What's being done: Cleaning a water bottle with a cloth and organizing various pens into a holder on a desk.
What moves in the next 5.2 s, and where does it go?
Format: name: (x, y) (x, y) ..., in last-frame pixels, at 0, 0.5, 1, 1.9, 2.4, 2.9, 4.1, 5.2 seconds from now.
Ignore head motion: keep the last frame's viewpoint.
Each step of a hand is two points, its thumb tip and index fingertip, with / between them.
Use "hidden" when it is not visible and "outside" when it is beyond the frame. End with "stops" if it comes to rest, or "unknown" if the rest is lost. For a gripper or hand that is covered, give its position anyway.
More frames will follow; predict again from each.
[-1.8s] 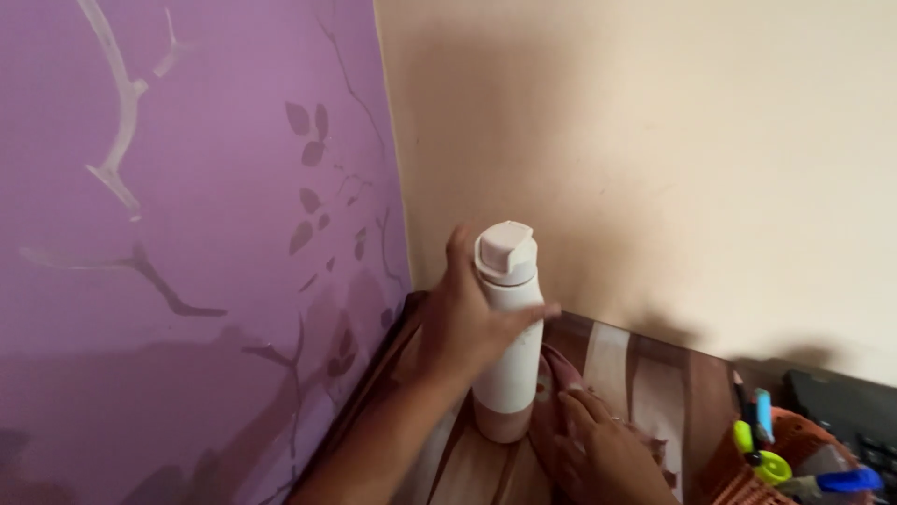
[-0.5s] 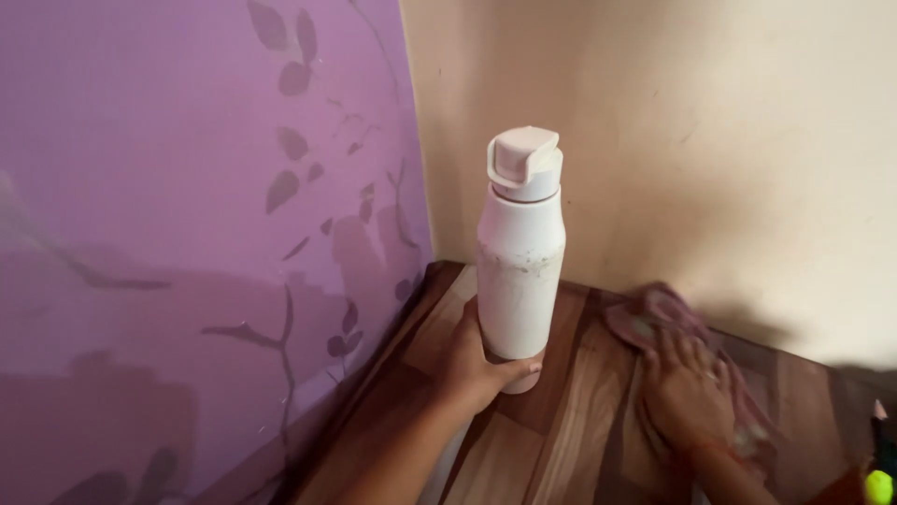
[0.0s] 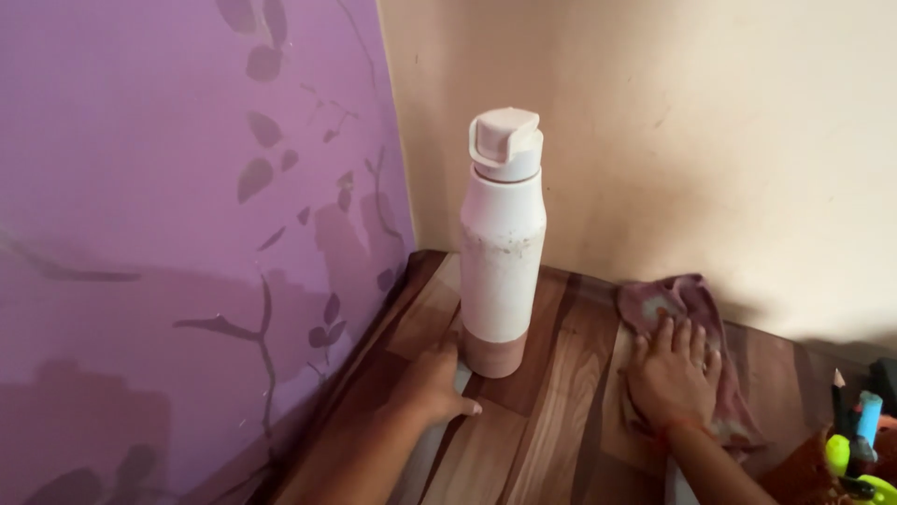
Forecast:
pink patterned cloth: (687, 344) (579, 415) (539, 455) (622, 413) outside outside (664, 498) outside
orange woven pen holder: (841, 474) (841, 474) (841, 474) (841, 474) (830, 465) (809, 438) outside outside
left hand: (479, 413)/(450, 328) (463, 401)/(449, 357) (449, 414)/(431, 387) (521, 466)/(478, 407) outside/(624, 458) outside/(627, 466) outside/(647, 433) outside/(528, 394)
right hand: (641, 338)/(669, 315) (528, 436)/(527, 389) (510, 478)/(502, 428) (596, 440)/(591, 391) outside/(831, 473) (840, 478)/(843, 463) outside/(633, 471) outside

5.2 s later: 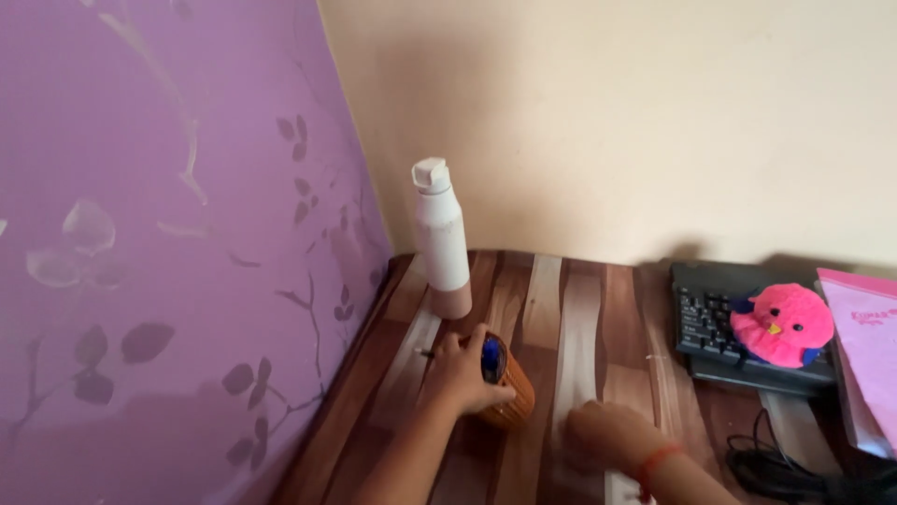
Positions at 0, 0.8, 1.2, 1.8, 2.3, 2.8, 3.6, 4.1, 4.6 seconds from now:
pink patterned cloth: (596, 452) (615, 396) (632, 396) (620, 413) (607, 429) (597, 421) (729, 360) (744, 337) (727, 361)
orange woven pen holder: (502, 386) (496, 398) (494, 379) (536, 387) (534, 392) (532, 402) stops
left hand: (512, 394)/(482, 318) (536, 380)/(497, 307) (524, 378)/(458, 324) (539, 409)/(522, 338) (521, 423)/(531, 338) (504, 438)/(525, 335) (533, 435)/(518, 335) (557, 421)/(545, 349) (510, 391)/(526, 373)
right hand: (563, 437)/(573, 442) (636, 412)/(613, 392) (649, 396)/(625, 368) (610, 420)/(596, 418) (605, 421)/(592, 415) (607, 433)/(582, 410) (699, 376)/(712, 340) (717, 365)/(755, 329) (702, 369)/(714, 322)

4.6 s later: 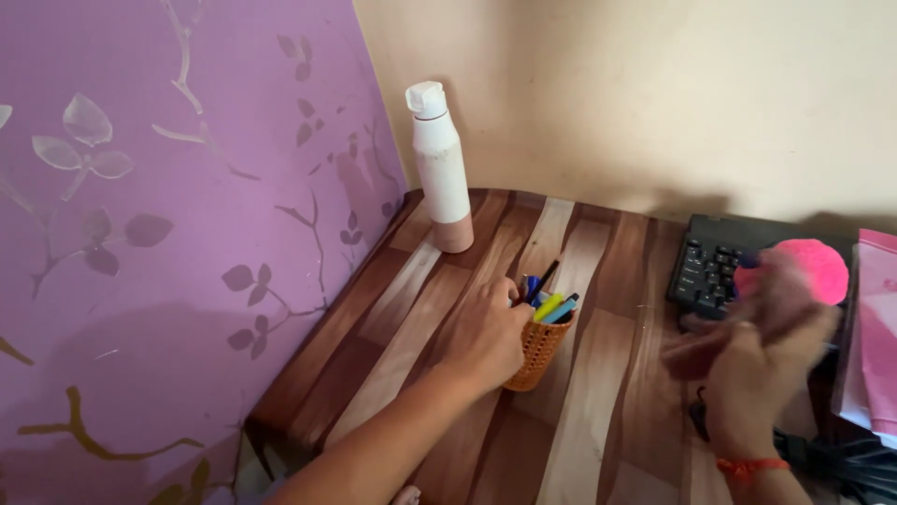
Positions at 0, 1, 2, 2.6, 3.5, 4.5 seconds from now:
pink patterned cloth: (750, 320) (645, 348) (634, 341) (609, 378) (634, 347) (634, 347)
orange woven pen holder: (537, 346) (526, 340) (520, 343) (544, 338) (549, 334) (558, 381)
black pencil: (544, 279) (544, 279) (544, 279) (544, 279) hidden (590, 342)
light blue capped pen: (561, 310) (561, 310) (561, 310) (561, 310) (561, 310) (530, 354)
yellow highlighter pen: (548, 307) (548, 307) (548, 307) (548, 307) (548, 307) (546, 358)
left hand: (510, 333)/(529, 317) (515, 322)/(502, 315) (522, 323)/(512, 311) (523, 353)/(525, 350) (532, 317)/(495, 259) (553, 324)/(531, 308)
right hand: (721, 327)/(743, 278) (663, 370)/(625, 343) (668, 355)/(646, 319) (633, 399)/(596, 368) (585, 301)/(577, 280) (605, 359)/(632, 334)

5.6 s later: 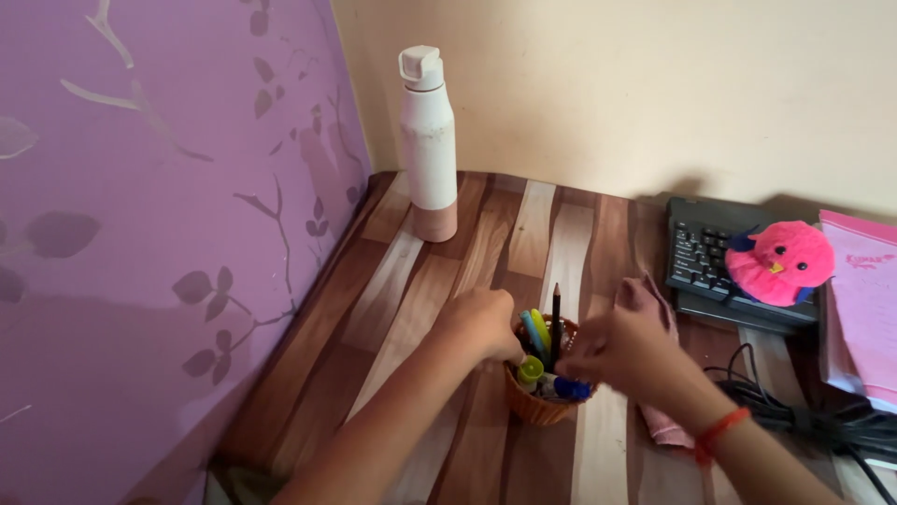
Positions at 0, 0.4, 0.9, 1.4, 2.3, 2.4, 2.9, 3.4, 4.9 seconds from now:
orange woven pen holder: (547, 376) (541, 390) (547, 379) (544, 387) (541, 393) (542, 393) (546, 385) (311, 411) (137, 434)
blue-capped white marker: (565, 387) (565, 386) (535, 335) (538, 324) (543, 329) (544, 328) (537, 331) (373, 369) (229, 423)
light blue capped pen: (533, 332) (552, 327) stops
yellow highlighter pen: (542, 330) (563, 322) (564, 326) stops
left hand: (522, 364)/(493, 352) (533, 324)/(537, 317) (523, 321)/(538, 295) (534, 338)/(531, 312) (547, 375)/(538, 356) (546, 376)/(536, 359) (535, 353)/(529, 315) (331, 369)/(341, 340) (222, 410)/(218, 394)
right hand: (560, 365)/(583, 360) (572, 397)/(568, 369) (538, 320)/(534, 303) (564, 366)/(554, 357) (565, 380)/(558, 373) (567, 380)/(566, 380) (580, 360)/(582, 345) (405, 370)/(403, 357) (314, 390)/(328, 401)

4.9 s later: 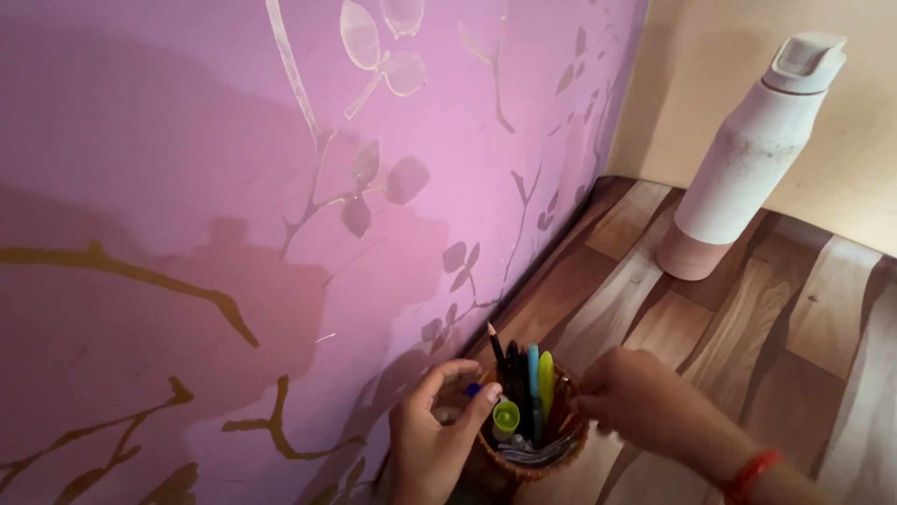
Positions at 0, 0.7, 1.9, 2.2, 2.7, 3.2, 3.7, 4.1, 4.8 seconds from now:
orange woven pen holder: (533, 424) (521, 441) stops
blue-capped white marker: (481, 394) (486, 372) (472, 396) (466, 410) (467, 430) stops
black pencil: (499, 358) (496, 346) (494, 335) (479, 343) (471, 384) (459, 414) stops
black pen: (516, 372) (516, 372) (516, 372) (516, 372) (516, 372) (516, 372) (481, 391) (489, 390) (474, 385)
left hand: (492, 384)/(477, 361) (485, 372)/(481, 352) (482, 396)/(467, 378) (479, 415)/(457, 397) (479, 431)/(456, 426) (482, 426)/(444, 399) (473, 425)/(451, 395) stops
right hand: (571, 395)/(577, 410) (498, 356)/(495, 326) (496, 332)/(489, 302) (481, 348)/(477, 323) (478, 391)/(478, 383) (487, 374)/(472, 359) (486, 405)/(462, 383) (496, 397)/(473, 381) (465, 398)/(465, 387)

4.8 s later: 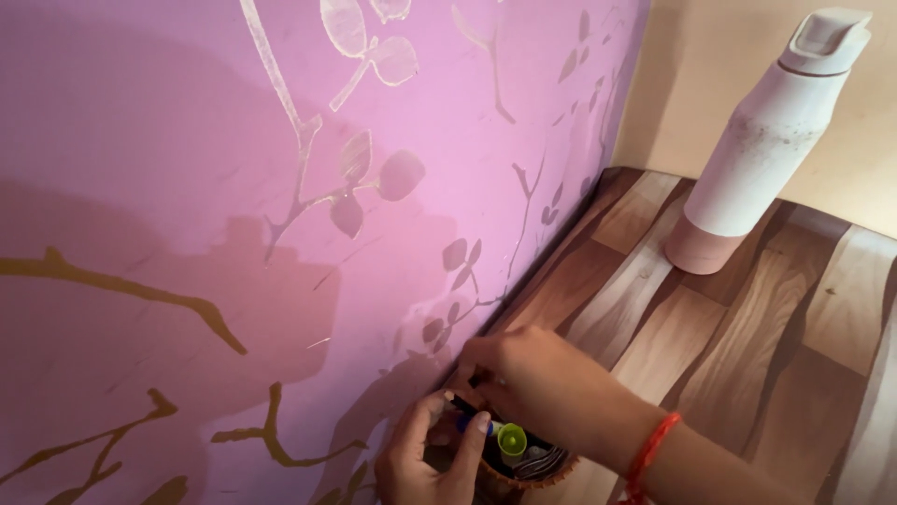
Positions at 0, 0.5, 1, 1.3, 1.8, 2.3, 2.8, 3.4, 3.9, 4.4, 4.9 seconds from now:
blue-capped white marker: (474, 424) (479, 425) (481, 425) (477, 415) (479, 388) (483, 397) (481, 388) (477, 388) (475, 392) (472, 401) (467, 405)
black pencil: (464, 407) (463, 407) (465, 406) (461, 397) (457, 404) (465, 404) (465, 384) (464, 391) (462, 401) (461, 411) (458, 412)
light blue capped pen: hidden hidden hidden hidden hidden (505, 385) (509, 385) (509, 385) (509, 385) (531, 371) (527, 375)
yellow highlighter pen: (525, 391) (525, 391) (516, 374) (510, 362) (514, 367) (526, 393) (526, 393) (544, 391) (521, 365) (549, 374) (543, 373)
black pen: (478, 382) (483, 370) (471, 362) (474, 362) (483, 369) (496, 388) (496, 388) hidden hidden hidden hidden
left hand: (479, 419)/(454, 390) (482, 435)/(457, 395) (481, 436)/(455, 387) (489, 415)/(448, 365) (494, 399)/(455, 383) (487, 408)/(468, 382) (489, 406)/(456, 356) (494, 395)/(483, 354) (503, 398)/(486, 362) (493, 390)/(485, 363) (493, 400)/(463, 350)
right hand: (469, 394)/(469, 383) (486, 380)/(468, 364) (476, 372)/(463, 357) (477, 373)/(459, 355) (488, 382)/(468, 373) (494, 367)/(482, 347) (524, 356)/(507, 340) (532, 369)/(534, 366) (493, 371)/(479, 346) (516, 393)/(517, 369) (507, 400)/(508, 375)

